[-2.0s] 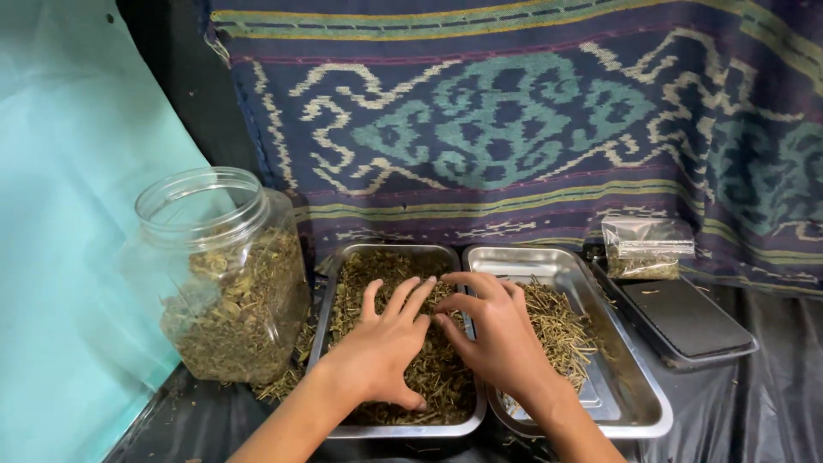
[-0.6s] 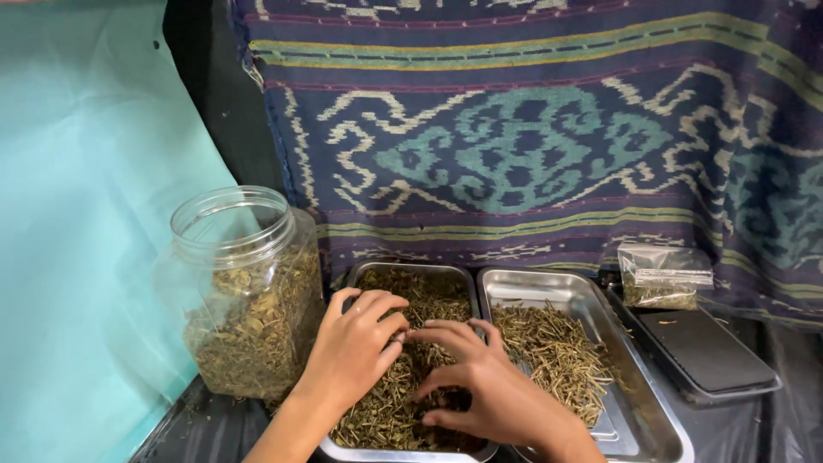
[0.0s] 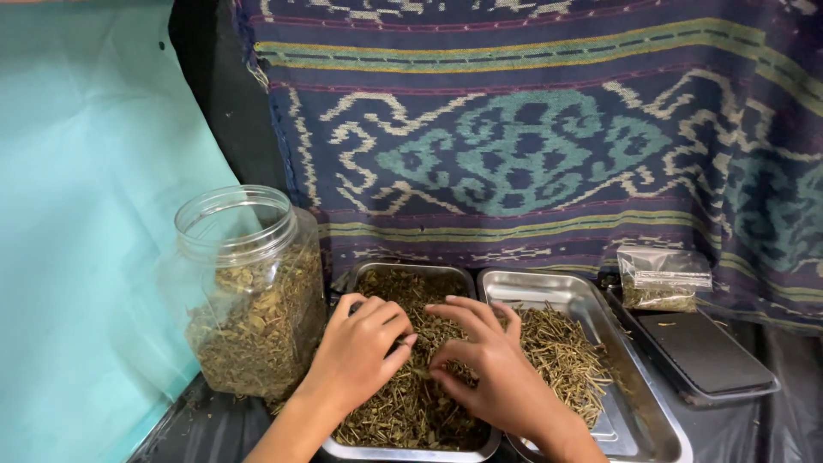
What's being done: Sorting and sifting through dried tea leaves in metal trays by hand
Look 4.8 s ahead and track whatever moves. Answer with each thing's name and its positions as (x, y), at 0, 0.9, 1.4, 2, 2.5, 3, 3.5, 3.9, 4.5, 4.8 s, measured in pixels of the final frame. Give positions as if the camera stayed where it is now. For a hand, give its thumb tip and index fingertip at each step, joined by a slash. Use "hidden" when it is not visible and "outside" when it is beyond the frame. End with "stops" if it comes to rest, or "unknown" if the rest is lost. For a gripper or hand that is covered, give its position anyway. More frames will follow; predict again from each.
dried tea leaf: (408, 338) (405, 294) hidden hidden hidden hidden hidden hidden hidden hidden
left hand: (413, 337)/(409, 333) (395, 302)/(398, 293) (249, 225)/(257, 222) (427, 386)/(418, 339) (423, 347)/(414, 320) (418, 355)/(411, 346) (417, 375)/(410, 369) (425, 350)/(426, 345) stops
right hand: (432, 379)/(435, 372) (443, 352)/(445, 346) (444, 357)/(446, 351) (449, 352)/(449, 346) (441, 400)/(454, 358) (452, 362)/(449, 342) (452, 356)/(451, 343) (444, 357)/(440, 344) (448, 348)/(448, 348) (441, 358)/(441, 352)

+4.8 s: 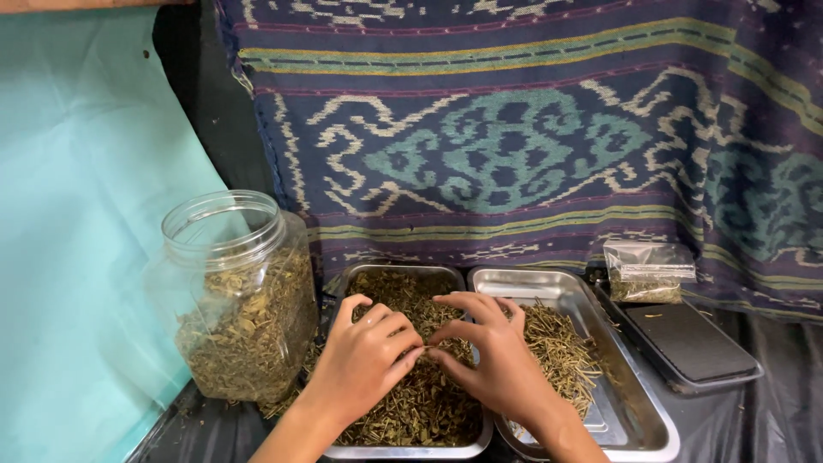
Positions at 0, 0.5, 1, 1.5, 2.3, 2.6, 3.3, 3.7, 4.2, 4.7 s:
thin dried tea stem: (427, 347) (491, 306) hidden hidden hidden hidden hidden hidden hidden hidden
left hand: (419, 351)/(419, 346) (418, 350)/(416, 335) (413, 354)/(411, 348) (414, 354)/(412, 346) (413, 344)/(416, 338) (401, 335)/(406, 326) (405, 339)/(411, 332) (408, 337)/(410, 331) (408, 337)/(410, 330) (400, 329)/(402, 322)
right hand: (432, 356)/(432, 350) (490, 312)/(494, 308) (441, 351)/(437, 335) (435, 364)/(437, 357) (460, 339)/(453, 329) (511, 314)/(514, 296) (436, 382)/(434, 370) (438, 366)/(438, 350) (426, 378)/(431, 369) (423, 390)/(421, 377)

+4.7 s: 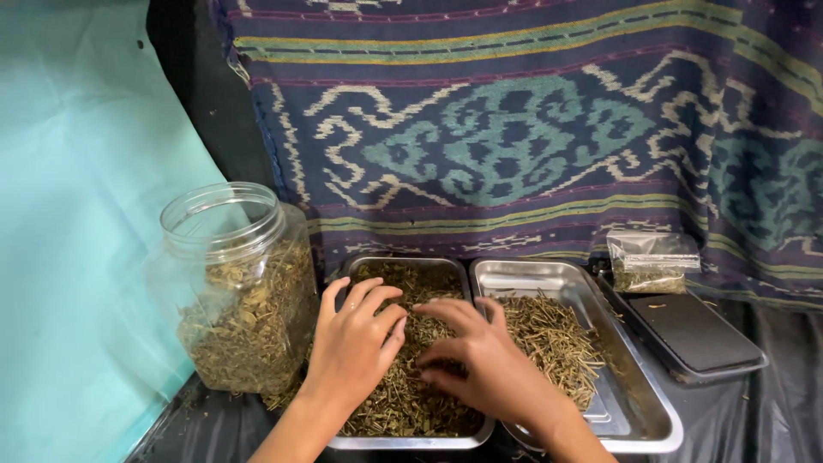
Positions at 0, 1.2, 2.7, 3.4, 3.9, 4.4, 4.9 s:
left hand: (402, 322)/(404, 314) (408, 336)/(408, 332) (430, 346)/(430, 337) (407, 333)/(410, 327) (408, 337)/(412, 330) stops
right hand: (425, 382)/(423, 369) (459, 341)/(460, 329) (434, 349)/(439, 344) (503, 310)/(510, 303) (438, 366)/(438, 359) (435, 368)/(427, 351) (438, 370)/(440, 362)

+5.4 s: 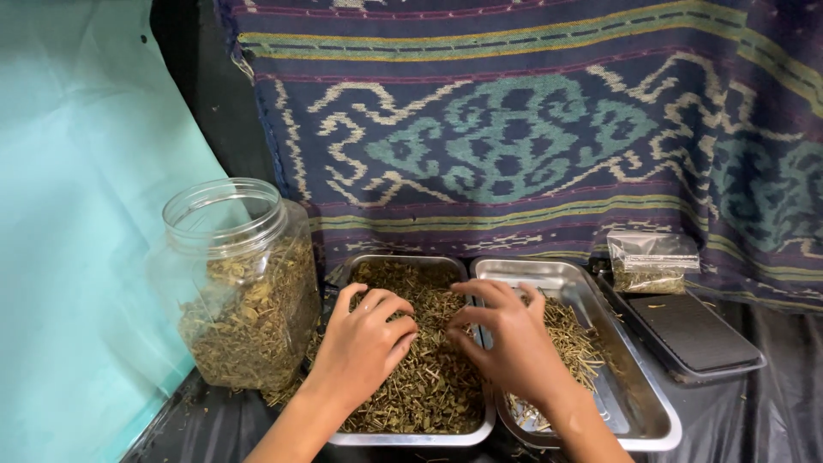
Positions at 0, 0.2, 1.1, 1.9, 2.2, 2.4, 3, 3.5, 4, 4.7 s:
dried tea leaf: hidden hidden hidden hidden hidden hidden (438, 335) (409, 294) hidden hidden
left hand: (413, 338)/(414, 332) (406, 333)/(410, 328) (407, 333)/(407, 328) (406, 336)/(408, 331) (407, 336)/(408, 329) (406, 336)/(408, 330) (436, 344)/(434, 328) (403, 302)/(404, 289) (210, 204)/(214, 205) (407, 364)/(399, 354)
right hand: (450, 341)/(447, 336) (488, 309)/(489, 304) (468, 397)/(460, 344) (455, 337)/(453, 337) (437, 367)/(445, 365) (433, 379)/(425, 369) (443, 337)/(443, 334) (444, 341)/(445, 336) (441, 347)/(444, 343) (441, 349)/(444, 341)

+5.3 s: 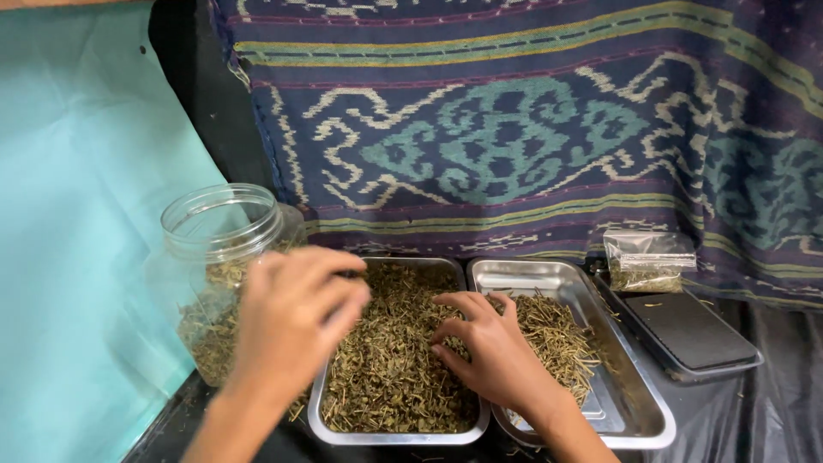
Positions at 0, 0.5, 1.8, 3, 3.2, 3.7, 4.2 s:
left hand: (366, 296)/(368, 286) (268, 209)/(271, 210) (402, 345)/(395, 344) (405, 367)/(392, 368) (405, 365)/(392, 366) (413, 357)/(409, 349) (421, 348)/(415, 334)
right hand: (433, 354)/(434, 346) (433, 352)/(436, 344) (430, 352)/(424, 341) (454, 332)/(456, 320) (441, 340)/(437, 333) (422, 360)/(424, 356) (430, 343)/(427, 343)

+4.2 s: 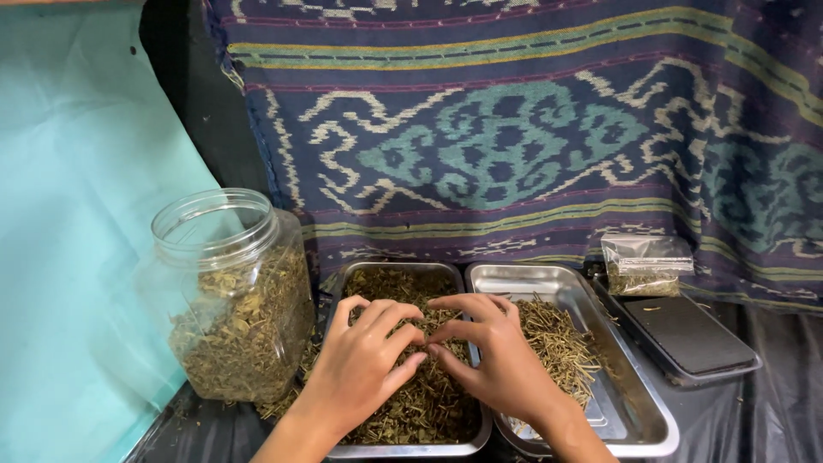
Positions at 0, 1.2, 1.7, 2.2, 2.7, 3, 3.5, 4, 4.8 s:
left hand: (423, 355)/(417, 341) (415, 353)/(422, 345) (410, 347)/(414, 337) (406, 346)/(410, 337) (431, 353)/(430, 350) (414, 349)/(415, 334) (428, 378)/(423, 375) (426, 359)/(424, 341) (431, 384)/(420, 373)
right hand: (432, 350)/(429, 351) (438, 356)/(438, 352) (449, 339)/(449, 334) (508, 328)/(504, 328) (428, 365)/(427, 352) (463, 330)/(457, 319) (450, 352)/(447, 335) (454, 343)/(449, 341) (447, 356)/(444, 358)

